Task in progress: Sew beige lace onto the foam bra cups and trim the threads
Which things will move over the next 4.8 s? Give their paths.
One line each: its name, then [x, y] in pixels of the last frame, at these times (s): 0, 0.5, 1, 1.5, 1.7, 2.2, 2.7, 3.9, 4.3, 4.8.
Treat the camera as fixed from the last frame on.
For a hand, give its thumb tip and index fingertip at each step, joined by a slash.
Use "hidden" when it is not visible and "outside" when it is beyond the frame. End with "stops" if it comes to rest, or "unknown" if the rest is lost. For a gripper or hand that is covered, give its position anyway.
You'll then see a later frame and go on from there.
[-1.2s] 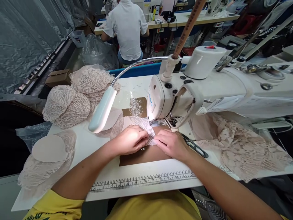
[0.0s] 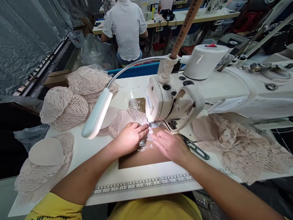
beige lace foam bra cup: [128, 122] [126, 118] [124, 128] [138, 152] [137, 152] [139, 170] [139, 175] [140, 175] [141, 176] [142, 178]
black thread snips: [196, 149] [196, 149] [191, 145] [187, 141] [187, 142] [148, 148] [144, 151] [146, 149] stops
left hand: [142, 136]/[149, 130] [139, 129]/[145, 123] [137, 141]/[141, 142] [132, 139]/[131, 124] [130, 139]/[130, 133] [139, 151]/[142, 148] [142, 155]/[139, 158] [143, 153]/[130, 155] [143, 153]/[131, 155] [144, 155]/[131, 155]
right hand: [155, 139]/[151, 136] [153, 140]/[149, 132] [172, 145]/[165, 138] [193, 144]/[183, 137] [191, 143]/[185, 140] [154, 147]/[145, 139] [144, 150]/[140, 148] [144, 149]/[140, 148] [145, 149]/[141, 147] [143, 148]/[140, 149]

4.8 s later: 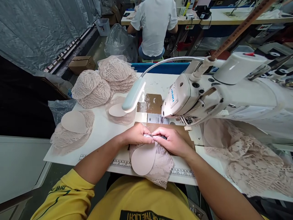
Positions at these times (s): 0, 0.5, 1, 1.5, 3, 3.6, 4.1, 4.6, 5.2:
beige lace foam bra cup: [149, 160] [149, 161] [154, 156] [154, 155] [152, 147] [156, 146] [154, 147] [149, 138] [150, 134]
black thread snips: [158, 136] [158, 136] [162, 135] [163, 135] [168, 136] [172, 130] [166, 137] stops
left hand: [155, 142]/[142, 139] [155, 142]/[143, 140] [147, 131]/[148, 128] [153, 134]/[150, 137] [155, 141]/[156, 140] [156, 138]/[156, 135] [154, 138]/[156, 131] [152, 131]/[158, 122] [158, 128]/[160, 127]
right hand: [154, 137]/[151, 137] [154, 135]/[152, 137] [156, 136]/[156, 140] [156, 135]/[157, 140] [160, 134]/[162, 140] [167, 129]/[164, 129] [166, 137]/[162, 134] [166, 136]/[161, 128] [169, 134]/[162, 128]

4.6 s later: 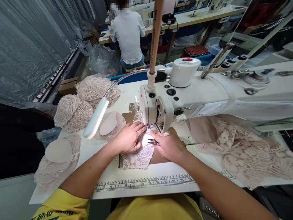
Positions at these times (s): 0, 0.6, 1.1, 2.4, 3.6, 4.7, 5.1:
beige lace foam bra cup: [138, 150] [138, 145] [136, 143] [135, 133] [144, 175] [146, 174] [147, 175]
black thread snips: [154, 142] [154, 142] [153, 143] [153, 142] [151, 148] stops
left hand: [140, 141]/[145, 131] [144, 137]/[147, 135] [146, 138]/[149, 135] [142, 133]/[146, 130] [143, 154]/[141, 151] [147, 153]/[145, 153] [148, 152]/[147, 152]
right hand: [155, 143]/[150, 135] [157, 141]/[150, 136] [158, 141]/[151, 135] [158, 142]/[150, 135] [145, 151]/[148, 152] [148, 151]/[145, 148] [146, 153]/[145, 148]

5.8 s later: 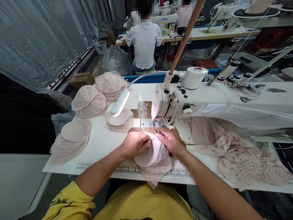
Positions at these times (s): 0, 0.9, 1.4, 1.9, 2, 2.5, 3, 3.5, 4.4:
beige lace foam bra cup: [153, 156] [151, 151] [151, 159] [148, 164] [147, 164] [149, 168] [148, 165] [168, 164] [166, 162]
beige lace foam bra cup: [120, 119] [120, 119] [120, 119] [120, 119] [120, 119] [120, 119] [125, 124] [128, 144] [131, 154]
black thread snips: [160, 133] [162, 136] [160, 137] [158, 141] [159, 141] [154, 143] [147, 156] [159, 134] [153, 132]
left hand: [149, 139]/[148, 143] [149, 142]/[146, 147] [149, 146]/[148, 143] [149, 142]/[148, 145] [150, 142]/[147, 146] [153, 145]/[142, 151] [135, 124]/[135, 116] [135, 127]/[133, 130] [144, 137]/[142, 139]
right hand: [155, 135]/[155, 141] [157, 135]/[161, 141] [153, 140]/[154, 144] [157, 139]/[153, 138] [158, 138]/[153, 137] [151, 144]/[149, 143] [152, 153]/[145, 150] [153, 138]/[150, 130] [150, 133]/[147, 132]

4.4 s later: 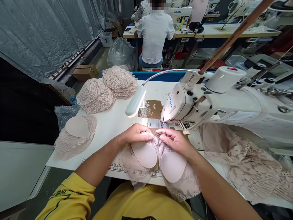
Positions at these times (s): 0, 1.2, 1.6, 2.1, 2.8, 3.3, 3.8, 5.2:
beige lace foam bra cup: [177, 168] [176, 173] [177, 172] [177, 172] [177, 172] [177, 172] [177, 172] [110, 63]
beige lace foam bra cup: [141, 156] [133, 150] [139, 152] [140, 150] [143, 156] [142, 154] [142, 155] [76, 60]
left hand: [154, 139]/[151, 140] [142, 136]/[140, 136] [151, 139]/[148, 138] [152, 136]/[152, 137] [152, 143]/[149, 139] [153, 139]/[151, 140] [154, 141]/[152, 142] [62, 68]/[66, 65]
right hand: [160, 136]/[156, 133] [153, 138]/[151, 139] [153, 137]/[151, 136] [156, 137]/[152, 134] [153, 138]/[152, 136] [158, 136]/[155, 135] [156, 137]/[154, 139] [111, 75]/[106, 71]

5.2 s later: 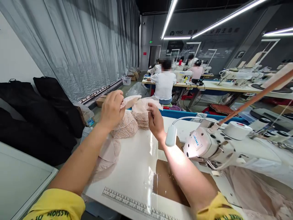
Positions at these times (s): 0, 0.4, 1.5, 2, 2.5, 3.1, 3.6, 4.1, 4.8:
beige lace foam bra cup: [147, 105] [142, 111] stops
beige lace foam bra cup: [129, 101] [123, 120] stops
black thread snips: hidden hidden outside outside [206, 216] [207, 219] [210, 218] outside [215, 214]
left hand: [125, 107]/[127, 105] [135, 126]/[135, 117] [270, 219]/outside [195, 208]/[195, 213] [193, 216]/[188, 214] [190, 214]/[187, 208] [203, 216]/[201, 219] [207, 218]/outside [202, 210]/[201, 214]
right hand: [150, 114]/[146, 110] [151, 121]/[147, 116] outside outside outside/[190, 204] [207, 214]/[190, 207] [212, 213]/[197, 209] [215, 211]/[205, 214] [221, 215]/[208, 211]

